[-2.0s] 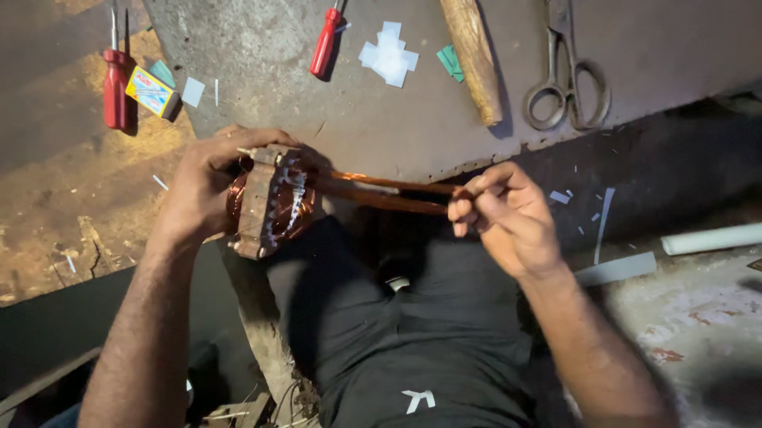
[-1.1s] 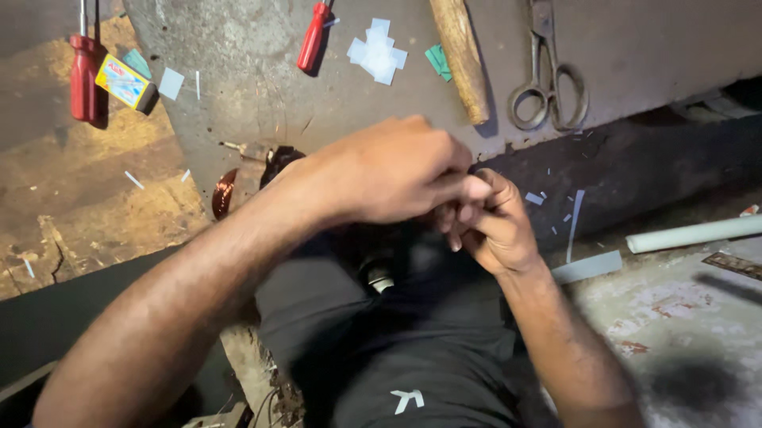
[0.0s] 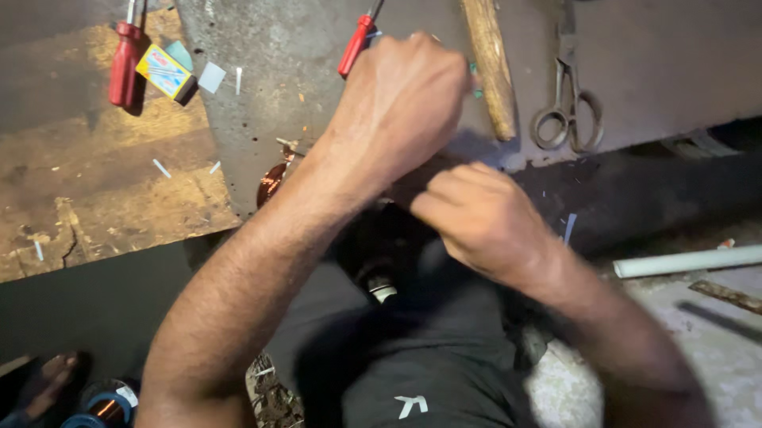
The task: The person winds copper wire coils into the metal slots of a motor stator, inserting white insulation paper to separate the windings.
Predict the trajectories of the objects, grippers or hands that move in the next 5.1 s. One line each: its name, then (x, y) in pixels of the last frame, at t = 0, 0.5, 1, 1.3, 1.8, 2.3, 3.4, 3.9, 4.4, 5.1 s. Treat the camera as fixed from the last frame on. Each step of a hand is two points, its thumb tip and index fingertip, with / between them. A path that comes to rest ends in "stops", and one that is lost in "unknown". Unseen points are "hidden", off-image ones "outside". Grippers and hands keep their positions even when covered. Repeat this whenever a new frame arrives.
metal motor stator with copper windings: (276, 181) (276, 181) (276, 181) (276, 181) (296, 207) (290, 206) (290, 205) (289, 202) (285, 203) (277, 205)
copper wire coil: (417, 178) (417, 128) (366, 197) (363, 184) (363, 190) (354, 184) (352, 173) (348, 165) (342, 164) (336, 164)
left hand: (447, 92)/(456, 87) (425, 71)/(406, 98) outside/(429, 13) (106, 44)/(153, 36) (291, 212)/(291, 203) (287, 194)/(287, 176) (273, 193)/(277, 175) (276, 190)/(274, 179) (260, 186)/(260, 170) (241, 204)/(240, 177)
right hand: (432, 205)/(425, 205) (391, 150)/(370, 142) (338, 227)/(321, 216) (334, 212)/(324, 198) (335, 216)/(325, 202) (359, 215)/(346, 205) (351, 207)/(348, 204) (352, 203)/(355, 205) (349, 197)/(346, 199) (343, 194)/(339, 189)

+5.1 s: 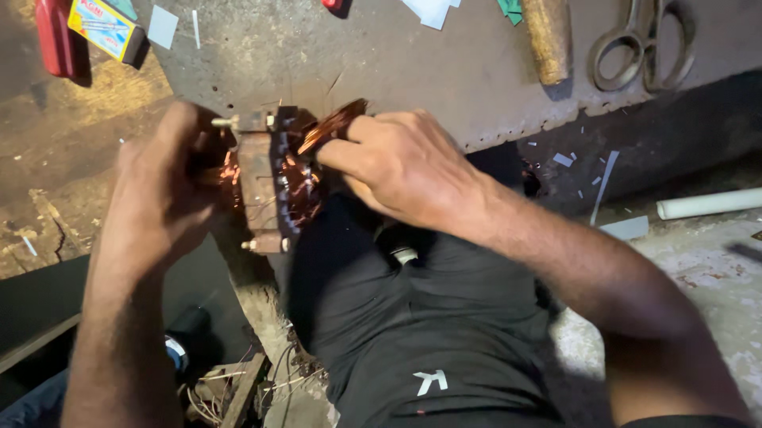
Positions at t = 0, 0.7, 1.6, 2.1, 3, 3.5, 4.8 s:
metal motor stator with copper windings: (264, 178) (266, 181) (268, 175) (271, 152) (280, 148) (279, 152) (282, 154)
copper wire coil: (332, 127) (338, 141) (334, 126) (342, 152) (338, 176) (338, 184) (340, 187)
left hand: (222, 177)/(215, 145) (251, 209)/(242, 149) (228, 158)/(229, 142) (222, 154)/(211, 93) (240, 164)/(252, 148) (237, 165)/(250, 150) (241, 174)/(274, 135)
right hand: (345, 164)/(338, 158) (346, 170)/(350, 171) (318, 231)/(307, 197) (378, 172)/(379, 154) (363, 155)/(345, 135) (359, 169)/(355, 147) (375, 184)/(368, 171)

